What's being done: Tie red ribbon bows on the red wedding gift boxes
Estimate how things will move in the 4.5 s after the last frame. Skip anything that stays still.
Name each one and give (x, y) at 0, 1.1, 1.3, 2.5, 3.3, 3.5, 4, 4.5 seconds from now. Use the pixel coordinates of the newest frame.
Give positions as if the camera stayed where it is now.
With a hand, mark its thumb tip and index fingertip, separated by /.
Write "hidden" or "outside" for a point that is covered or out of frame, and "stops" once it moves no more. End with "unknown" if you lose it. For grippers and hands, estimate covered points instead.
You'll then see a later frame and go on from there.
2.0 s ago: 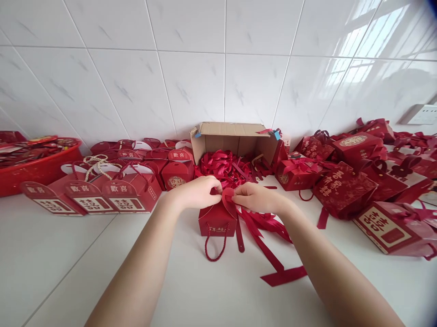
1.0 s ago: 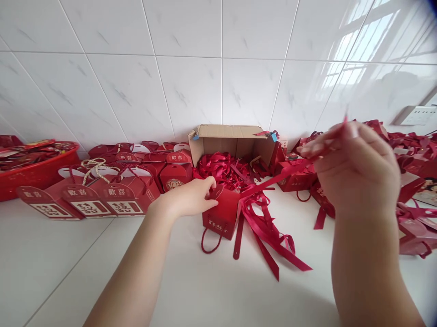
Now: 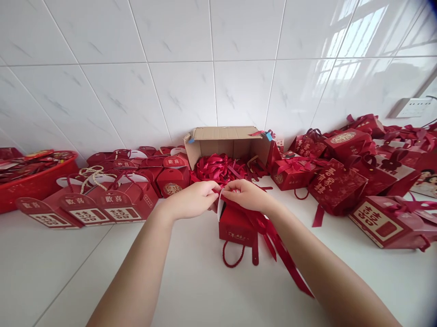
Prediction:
red gift box with gold emblem and cord handles: (237, 223) (229, 221) (230, 222) (227, 224) (227, 224) (231, 224) (235, 227) (235, 239)
red satin ribbon: (256, 216) (233, 201) (233, 201) (226, 200) (226, 201) (229, 201) (233, 204) (232, 212)
left hand: (222, 195)/(222, 199) (208, 216)/(204, 214) (201, 214)/(197, 213) (180, 166)/(185, 159) (200, 157)/(165, 116) (204, 157)/(181, 128) (212, 156)/(206, 155) (212, 157)/(209, 158)
right hand: (224, 194)/(225, 202) (253, 210)/(239, 196) unknown

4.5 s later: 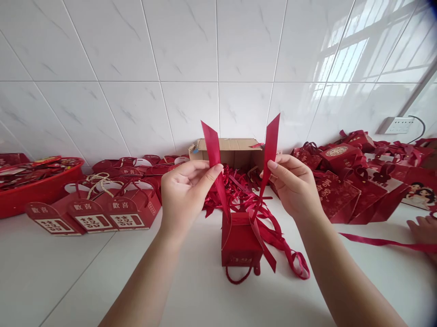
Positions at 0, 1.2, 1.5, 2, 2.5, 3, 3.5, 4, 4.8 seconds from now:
red gift box with gold emblem and cord handles: (241, 242) (241, 242) (241, 242) (242, 244) (238, 241) (238, 241) (243, 249) (245, 258) (245, 252)
red satin ribbon: (240, 216) (240, 191) (237, 200) (239, 201) (237, 223) (236, 222) (241, 234) (249, 219) (237, 231)
left hand: (223, 167)/(219, 168) (240, 195)/(235, 162) (230, 188)/(236, 174) (212, 191)/(211, 177) (203, 224)/(202, 220) (230, 226)/(218, 224) (224, 233)/(210, 245) (243, 218)/(232, 199) (221, 222)/(214, 244)
right hand: (270, 163)/(274, 163) (249, 188)/(234, 192) (253, 193)/(239, 197) (274, 185)/(271, 196) (288, 212)/(286, 203) (246, 222)/(255, 224) (262, 227)/(273, 235) (261, 218)/(255, 216) (244, 223)/(245, 232)

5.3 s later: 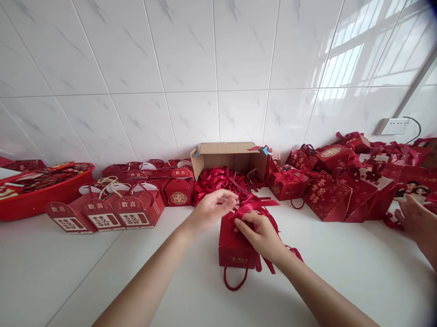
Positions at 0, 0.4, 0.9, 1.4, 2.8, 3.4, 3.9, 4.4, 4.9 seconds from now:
red gift box with gold emblem and cord handles: (237, 243) (238, 246) (237, 246) (232, 248) (233, 255) stops
red satin ribbon: (242, 210) (236, 217) (235, 224) (235, 221) (227, 243) (225, 243) (226, 244) (229, 241) (236, 236)
left hand: (237, 200)/(242, 199) (233, 220)/(232, 220) (233, 222)/(235, 222) (232, 227)/(232, 225) (222, 223)/(225, 227) (230, 228)/(224, 238) (228, 238)/(222, 241) (232, 230)/(225, 233) (238, 232)/(233, 236)
right hand: (236, 220)/(241, 236) (239, 218)/(245, 215) (236, 225)/(235, 234) (239, 223)/(233, 239) (244, 236)/(225, 245) (242, 239)/(222, 240) (239, 243)/(222, 246) (239, 244)/(222, 249) (250, 226)/(246, 233)

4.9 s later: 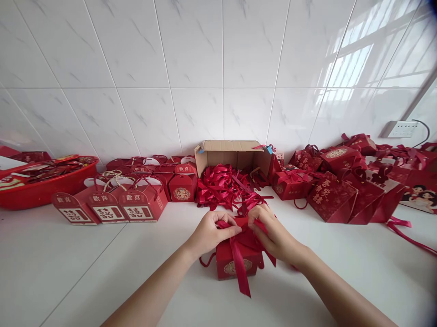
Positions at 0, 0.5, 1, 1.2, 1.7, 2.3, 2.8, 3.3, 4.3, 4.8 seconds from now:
red satin ribbon: (240, 233) (244, 234) (245, 237) (243, 231) (242, 232) (242, 234) (242, 236) (236, 241) (229, 237) (230, 236)
left hand: (243, 228)/(237, 232) (243, 234)/(236, 233) (245, 236)/(239, 234) (242, 231)/(236, 231) (241, 233)/(233, 230) (242, 233)/(230, 234) (241, 238)/(229, 234) (233, 215)/(235, 229) (228, 215)/(226, 227) (225, 213)/(230, 220)
right hand: (255, 223)/(250, 230) (256, 217)/(260, 225) (257, 251)/(275, 261) (256, 260)/(269, 275) (255, 262)/(270, 272) (259, 224)/(252, 219) (262, 222)/(255, 220) (254, 231)/(246, 214) (234, 238)/(237, 242) (234, 226)/(236, 232)

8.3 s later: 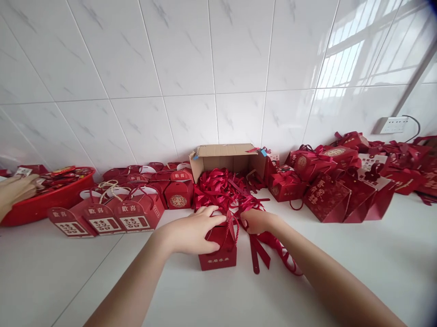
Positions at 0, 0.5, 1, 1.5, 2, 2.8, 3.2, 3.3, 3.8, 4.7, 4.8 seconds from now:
red gift box with gold emblem and cord handles: (218, 245) (219, 239) (217, 238) (219, 240) (218, 240) (217, 239) (217, 235) (216, 237) (230, 235) (235, 240) (235, 240)
red satin ribbon: (251, 227) (247, 222) (251, 178) (308, 217) (254, 225) (254, 231) (243, 217) (240, 209) (267, 216) (248, 230) (248, 230)
left hand: (215, 245)/(225, 222) (214, 250)/(222, 254) (213, 230)/(220, 214) (220, 234)/(225, 216) (224, 238)/(224, 222) (224, 218)/(221, 225) (223, 202)/(222, 201) (220, 216)/(214, 212) (219, 212)/(215, 218) (220, 216)/(225, 213) (220, 216)/(226, 213)
right hand: (252, 231)/(246, 229) (253, 235)/(247, 225) (267, 176)/(267, 171) (302, 156)/(301, 169) (251, 219)/(267, 217) (242, 226)/(257, 232) (231, 203)/(233, 212) (239, 193)/(239, 203) (287, 171)/(283, 185) (234, 218)/(235, 227) (234, 218)/(236, 227)

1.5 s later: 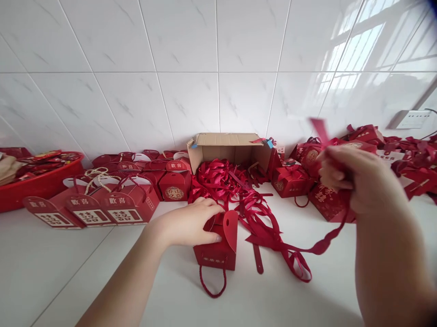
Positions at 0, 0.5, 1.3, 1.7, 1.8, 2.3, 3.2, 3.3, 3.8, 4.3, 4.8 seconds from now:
red gift box with gold emblem and cord handles: (218, 242) (217, 243) (216, 243) (217, 242) (216, 241) (231, 238) (237, 244) (237, 244) (240, 249) (240, 246) (237, 243)
red satin ribbon: (335, 227) (262, 229) (262, 236) (250, 221) (246, 211) (285, 225) (253, 234) (253, 234) (237, 221) (215, 206) (232, 218)
left hand: (220, 236)/(225, 214) (224, 241)/(224, 221) (225, 218)/(221, 226) (226, 201)/(224, 199) (221, 217)/(213, 210) (219, 211)/(214, 217) (220, 215)/(226, 211) (221, 215)/(226, 210) (226, 218)/(219, 224) (174, 183)/(173, 187) (213, 225)/(210, 230)
right hand: (328, 149)/(325, 165) (257, 221)/(277, 220) (246, 228)/(264, 237) (235, 202)/(236, 213) (245, 192)/(244, 203) (313, 168)/(304, 185) (237, 218)/(238, 229) (237, 218)/(238, 229) (233, 218)/(233, 229) (257, 212)/(259, 216) (252, 229)/(254, 226)

